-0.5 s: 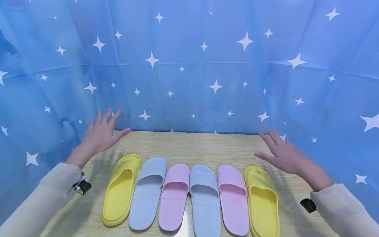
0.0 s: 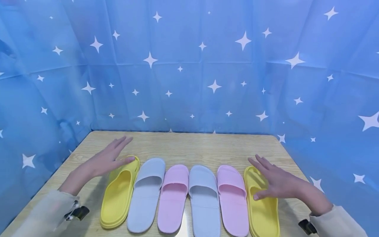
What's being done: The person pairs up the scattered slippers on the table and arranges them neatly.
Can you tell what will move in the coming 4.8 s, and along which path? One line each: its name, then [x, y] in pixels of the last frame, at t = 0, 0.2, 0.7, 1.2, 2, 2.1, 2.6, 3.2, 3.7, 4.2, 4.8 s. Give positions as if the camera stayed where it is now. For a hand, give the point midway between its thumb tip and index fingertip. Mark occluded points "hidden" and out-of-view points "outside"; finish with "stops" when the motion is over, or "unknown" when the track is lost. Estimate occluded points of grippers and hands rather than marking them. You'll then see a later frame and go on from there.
yellow slipper: [120, 190] [120, 190] [120, 190] [121, 190] [120, 186] [120, 185] [122, 176] [126, 168] [127, 164] [129, 160] [131, 154]
yellow slipper: [262, 201] [262, 201] [262, 201] [262, 201] [261, 196] [261, 194] [258, 185] [256, 175] [255, 170] [253, 165] [251, 159]
left hand: [137, 147] [140, 158] [146, 176] [138, 195] [133, 189] [133, 188] [135, 178] [137, 170] [140, 165] [141, 161] [142, 155]
right hand: [255, 176] [255, 183] [252, 198] [256, 211] [261, 205] [260, 203] [258, 192] [256, 181] [253, 175] [252, 171] [250, 164]

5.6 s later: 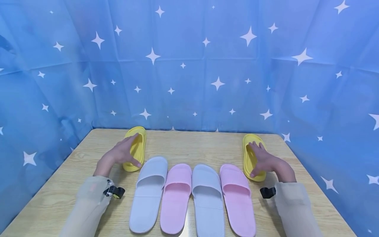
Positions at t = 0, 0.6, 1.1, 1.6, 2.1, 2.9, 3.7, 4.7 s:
yellow slipper: [134, 149] [135, 148] [137, 147] [138, 147] [139, 148] [141, 145] [153, 146] [167, 146]
left hand: [144, 149] [144, 149] [146, 149] [147, 148] [148, 151] [149, 146] [164, 143] [179, 142]

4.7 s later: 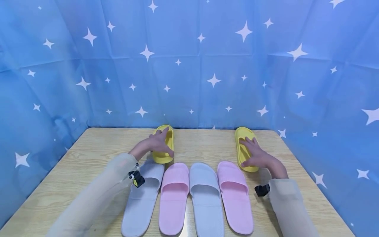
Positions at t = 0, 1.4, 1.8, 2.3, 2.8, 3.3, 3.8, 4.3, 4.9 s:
yellow slipper: [163, 144] [199, 144] [210, 145] [222, 145] [233, 146] [238, 147] [242, 148] stops
yellow slipper: [247, 149] [249, 149] [253, 149] [259, 150] [261, 150] stops
left hand: [176, 140] [212, 141] [224, 142] [236, 143] [248, 145] [253, 147] [249, 149] [246, 147] [223, 136]
right hand: [245, 154] [248, 153] [251, 152] [259, 153] [260, 152] [261, 152] [261, 151] [261, 147] [251, 141]

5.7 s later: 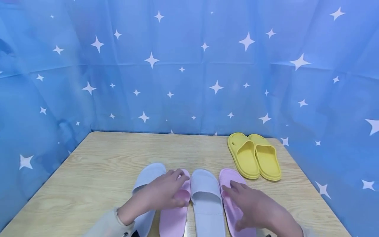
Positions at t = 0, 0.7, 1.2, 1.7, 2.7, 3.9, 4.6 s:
pink slipper: [175, 205] [175, 204] [175, 203] [171, 199] [175, 180] [178, 170] [178, 167]
pink slipper: [237, 204] [237, 204] [237, 202] [237, 196] [228, 178] [222, 167] [221, 166]
left hand: [194, 193] [186, 215] [185, 214] [182, 209] [185, 187] [188, 178] [188, 178]
right hand: [234, 207] [232, 210] [234, 212] [236, 209] [228, 188] [221, 174] [222, 173]

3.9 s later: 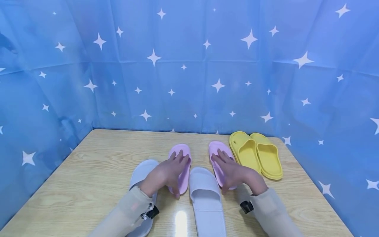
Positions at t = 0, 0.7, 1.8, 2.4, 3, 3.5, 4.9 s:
pink slipper: [179, 169] [180, 165] [180, 159] [182, 153] [185, 151] [187, 151] [199, 151]
pink slipper: [223, 165] [223, 165] [221, 160] [221, 155] [221, 153] stops
left hand: [189, 176] [189, 176] [191, 164] [193, 157] [198, 154] [201, 157] [210, 155]
right hand: [222, 173] [223, 171] [222, 166] [220, 160] stops

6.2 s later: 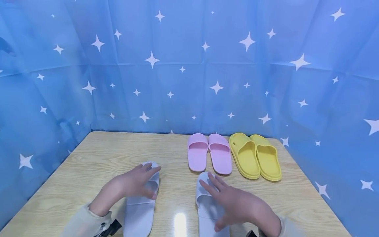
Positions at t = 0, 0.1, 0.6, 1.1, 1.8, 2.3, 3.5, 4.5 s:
light blue slipper: [142, 199] [142, 199] [141, 200] [141, 199] [142, 198] [142, 198] [142, 195] [143, 186]
light blue slipper: [213, 209] [213, 209] [211, 209] [202, 208] [188, 200] [184, 195] [182, 196] [179, 190]
left hand: [164, 182] [164, 185] [157, 192] [158, 195] [158, 189] [159, 196] [159, 204] [159, 192]
right hand: [212, 204] [211, 209] [203, 220] [194, 220] [181, 209] [176, 201] [176, 211] [173, 204]

